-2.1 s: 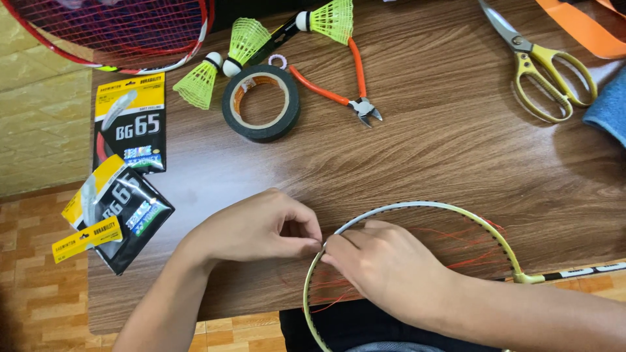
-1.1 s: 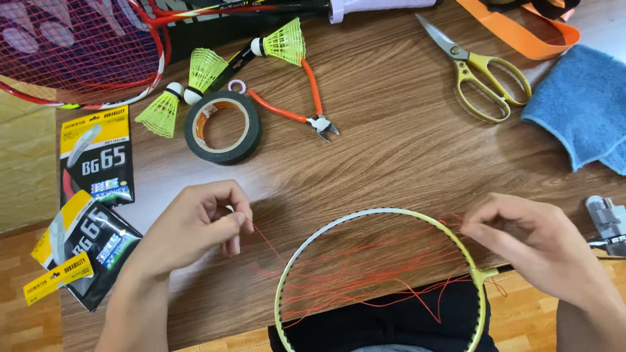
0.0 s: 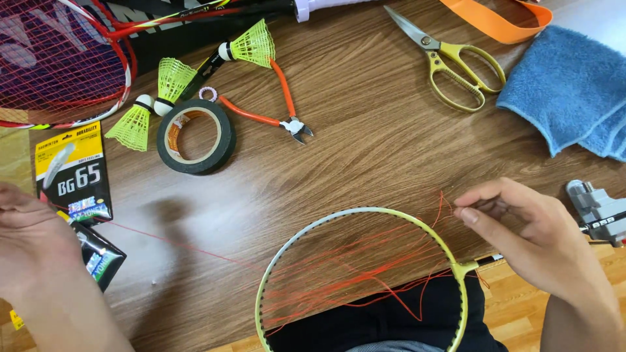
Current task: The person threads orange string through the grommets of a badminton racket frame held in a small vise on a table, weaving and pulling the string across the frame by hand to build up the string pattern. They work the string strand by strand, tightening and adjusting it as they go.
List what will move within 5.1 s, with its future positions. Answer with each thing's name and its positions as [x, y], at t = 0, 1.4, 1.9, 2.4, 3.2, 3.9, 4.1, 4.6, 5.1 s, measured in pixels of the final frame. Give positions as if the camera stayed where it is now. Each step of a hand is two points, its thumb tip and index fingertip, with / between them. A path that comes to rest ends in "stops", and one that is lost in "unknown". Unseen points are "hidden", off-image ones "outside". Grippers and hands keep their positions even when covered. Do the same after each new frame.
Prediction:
orange badminton string: [352, 274] [337, 279] [349, 277] [348, 274] [345, 281] [346, 287] stops
left hand: [14, 185]/[29, 200] [221, 286]/[222, 277] [225, 290]/[222, 281] [233, 287]/[234, 280] [232, 283]/[226, 286] [244, 297]/[237, 295] [246, 296]/[238, 294] [242, 294]/[235, 292] [235, 287]/[231, 284]
right hand: [467, 216]/[461, 203] [450, 220]/[442, 204] [481, 264]/[470, 240] [471, 233]/[469, 216] [424, 230]/[423, 220] [441, 217]/[445, 223] [443, 225]/[455, 230] [500, 146]/[484, 175] [457, 232]/[436, 207]

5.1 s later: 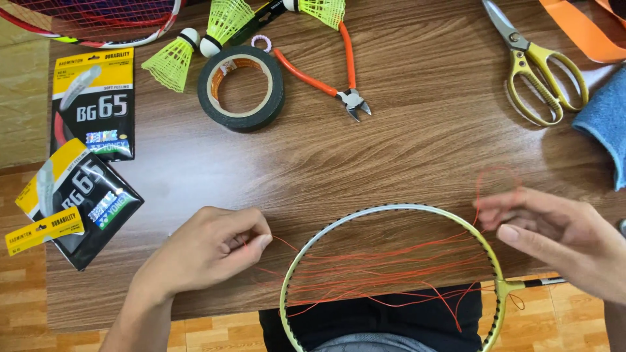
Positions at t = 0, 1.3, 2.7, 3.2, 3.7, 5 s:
left hand: [266, 245]/[262, 242] [262, 225]/[255, 227] stops
right hand: [506, 235]/[485, 204] [492, 245]/[486, 242] [506, 273]/[509, 264] [525, 254]/[524, 245] [519, 264]/[522, 263] [563, 232]/[554, 243]

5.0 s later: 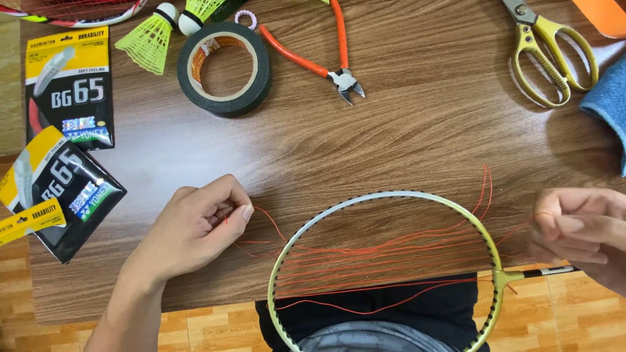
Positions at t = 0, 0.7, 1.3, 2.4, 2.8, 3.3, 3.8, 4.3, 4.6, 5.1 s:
left hand: [249, 212]/[240, 216] [251, 214]/[242, 218] [252, 217]/[242, 221] [255, 233]/[243, 234] [264, 274]/[258, 274] [267, 268]/[263, 269] [250, 261]/[246, 271] [185, 218]/[189, 245] [128, 189]/[133, 215] [145, 159]/[152, 184]
right hand: [558, 216]/[548, 227] [586, 201]/[548, 204] [513, 267]/[508, 255] [546, 255]/[555, 254] [532, 249]/[537, 247] [520, 255]/[520, 248] [516, 264]/[509, 247] [518, 254]/[511, 242] [513, 245]/[505, 228] [504, 226]/[505, 219]

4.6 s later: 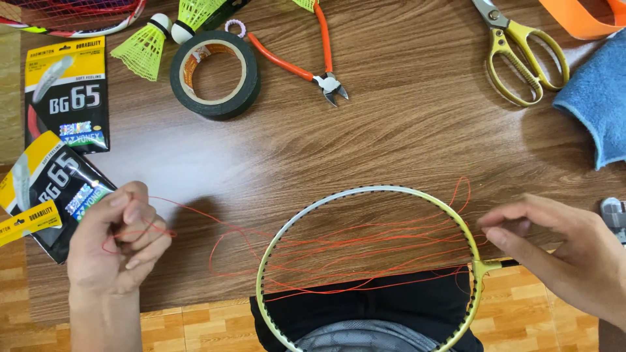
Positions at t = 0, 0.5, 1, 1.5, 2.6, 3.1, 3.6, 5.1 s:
left hand: [121, 194]/[125, 220] [137, 165]/[143, 189] [160, 149]/[163, 174] [172, 157]/[174, 182] [174, 160]/[175, 187] [139, 155]/[144, 179] [143, 155]/[149, 178] [275, 234]/[272, 238]
right hand: [493, 239]/[485, 223] [484, 220]/[484, 213] [592, 161]/[595, 184] [499, 239]/[488, 231] [533, 207]/[536, 209] [484, 226]/[479, 204] [539, 204]/[560, 160] [532, 174]/[534, 178]

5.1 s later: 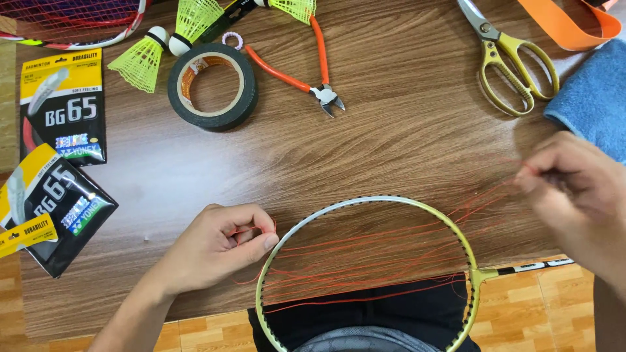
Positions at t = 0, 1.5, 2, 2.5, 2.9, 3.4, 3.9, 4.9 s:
orange badminton string: [367, 256] [349, 263] [302, 270] [305, 269] [342, 268] [354, 268] [355, 268] [360, 272]
left hand: [271, 242]/[268, 246] outside outside [169, 190]/[171, 181] [245, 246]/[242, 249] [199, 215]/[196, 222] [228, 240]/[223, 251] [271, 260]/[270, 263]
right hand: [521, 181]/[523, 185] [423, 247]/[423, 227] [340, 247]/[342, 233] [326, 234]/[322, 205] [504, 223]/[504, 209] [516, 292]/[524, 277] [506, 280]/[510, 263] [513, 268]/[516, 259]

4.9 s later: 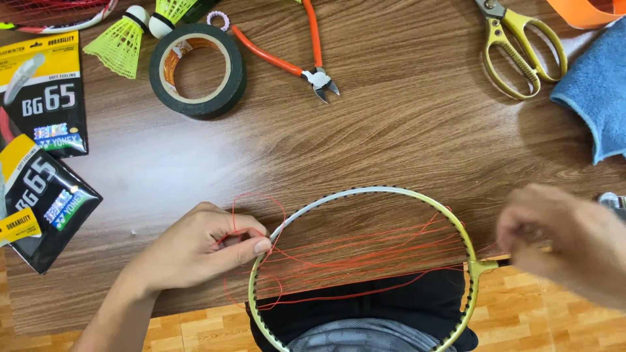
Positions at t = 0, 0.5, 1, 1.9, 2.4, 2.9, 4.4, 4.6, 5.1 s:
right hand: [510, 250]/[513, 242] [496, 260]/[492, 257] [506, 266]/[493, 243] [504, 257]/[493, 251] [607, 241]/[593, 233] [506, 221]/[500, 200] [493, 258]/[495, 252] [465, 259]/[468, 242] [488, 242]/[487, 236]

